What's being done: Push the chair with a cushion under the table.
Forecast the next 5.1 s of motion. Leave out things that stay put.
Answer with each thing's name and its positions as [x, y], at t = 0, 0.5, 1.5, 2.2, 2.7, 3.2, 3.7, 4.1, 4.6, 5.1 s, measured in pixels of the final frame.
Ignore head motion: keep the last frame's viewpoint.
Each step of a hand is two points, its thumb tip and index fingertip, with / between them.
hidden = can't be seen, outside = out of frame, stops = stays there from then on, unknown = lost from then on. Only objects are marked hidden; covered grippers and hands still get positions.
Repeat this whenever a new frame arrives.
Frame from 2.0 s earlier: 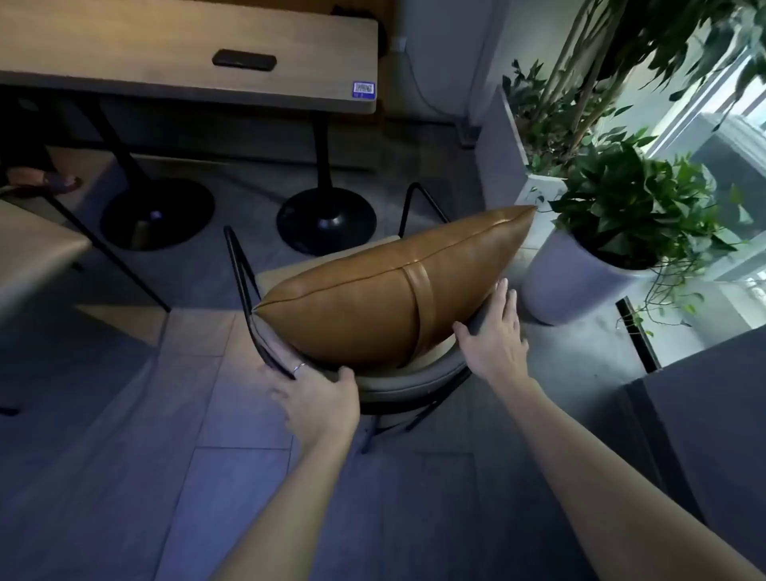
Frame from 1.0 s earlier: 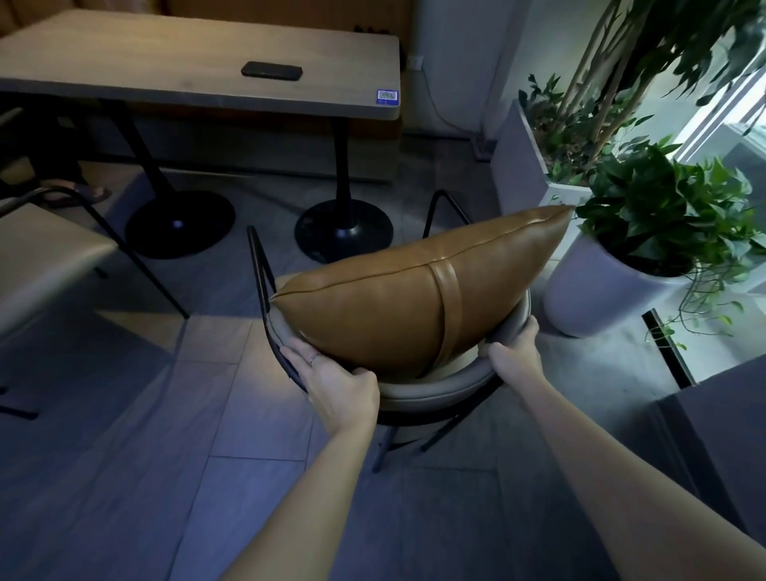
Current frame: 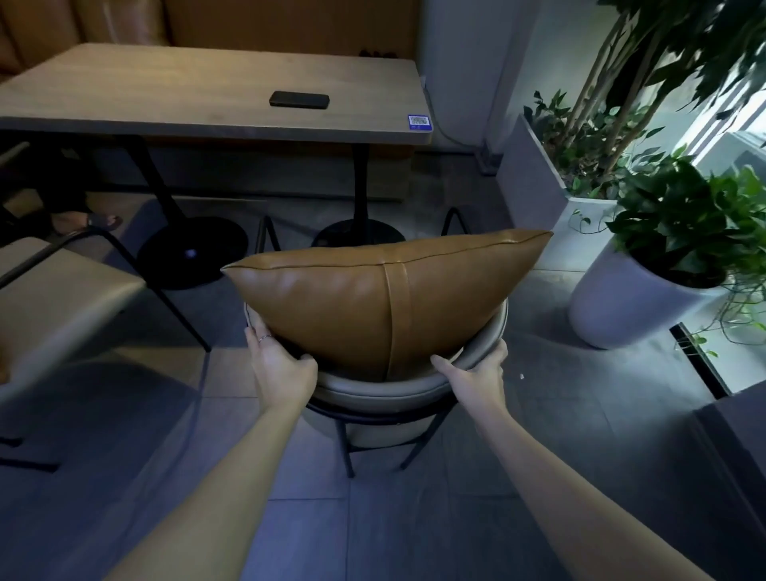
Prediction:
grey armchair with strapped brown cushion: [377, 350] [373, 335] [388, 338] [362, 314] [357, 290] [352, 275] [355, 272] [354, 270] [346, 267] [336, 260]
left hand: [297, 357]/[260, 312] [287, 329]/[250, 292] [304, 317]/[282, 270] [276, 275]/[273, 255] [273, 241]/[269, 224] [272, 222]/[267, 210] [275, 215]/[270, 199] [276, 212]/[260, 179] [308, 225]/[271, 205] [357, 224]/[328, 242]
right hand: [433, 356]/[499, 338] [421, 327]/[483, 308] [460, 331]/[473, 312] [417, 288]/[442, 272] [404, 253]/[427, 243] [394, 237]/[422, 228] [396, 236]/[422, 228] [396, 232]/[427, 228] [400, 229]/[438, 213] [392, 226]/[441, 217]

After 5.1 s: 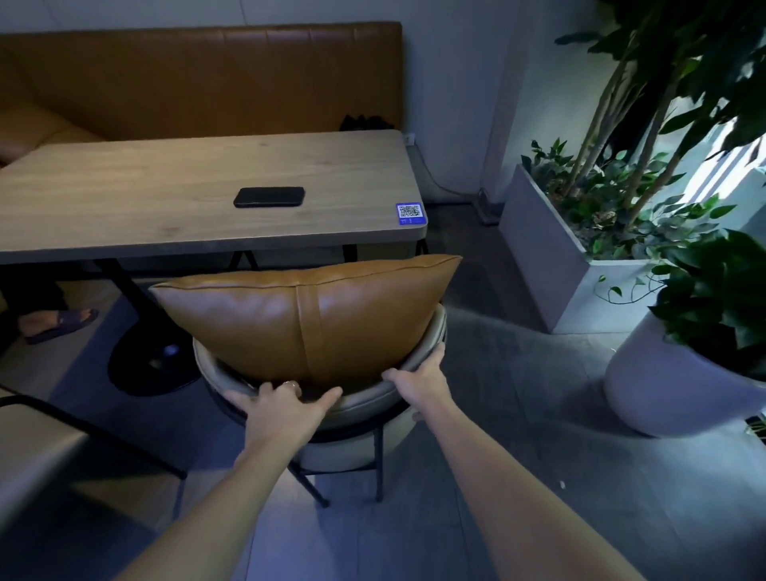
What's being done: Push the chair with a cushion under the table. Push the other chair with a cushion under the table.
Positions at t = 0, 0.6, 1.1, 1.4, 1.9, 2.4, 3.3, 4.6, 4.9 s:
grey armchair with strapped brown cushion: [323, 371] [329, 372] [347, 372] stops
grey armchair with plain brown cushion: [33, 453] [33, 453] [33, 453] [33, 453] [33, 453] [33, 453] [33, 453] outside outside
left hand: [334, 384]/[300, 397] [335, 414]/[299, 395] [215, 355]/[205, 330] outside unknown
right hand: [382, 372]/[446, 345] [382, 373]/[446, 344] [302, 347]/[328, 357] outside unknown

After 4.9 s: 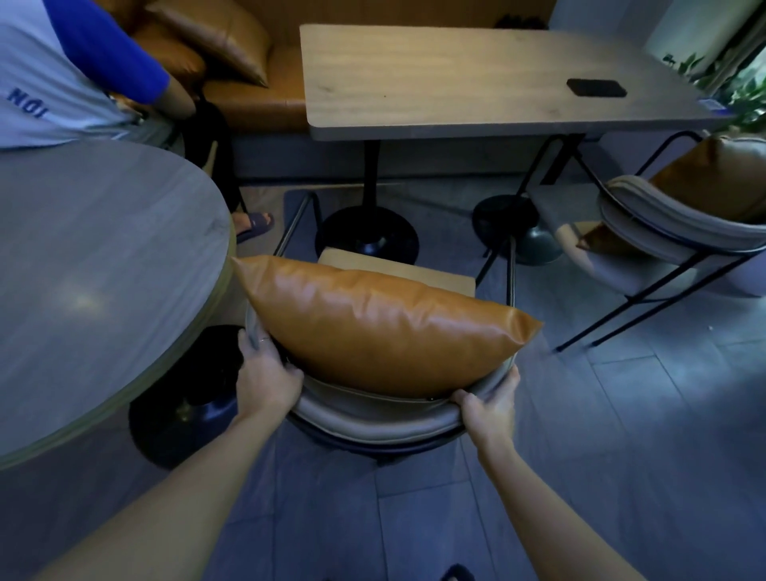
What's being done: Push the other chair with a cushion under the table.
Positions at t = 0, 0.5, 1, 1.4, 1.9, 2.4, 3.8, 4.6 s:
grey armchair with plain brown cushion: [383, 359] [405, 336] [410, 307] [413, 299] [425, 274] [426, 261] [425, 254] [439, 242]
left hand: [289, 366]/[259, 330] [325, 341]/[291, 303] [347, 308]/[311, 276] [353, 302]/[321, 271] [363, 277]/[331, 247] [362, 263]/[329, 235] [363, 261]/[327, 232] [381, 232]/[354, 160]
right hand: [449, 392]/[502, 360] [480, 355]/[515, 324] [486, 305]/[518, 280] [481, 302]/[527, 280] [486, 272]/[525, 246] [477, 262]/[515, 233] [476, 265]/[514, 226] [494, 226]/[528, 154]

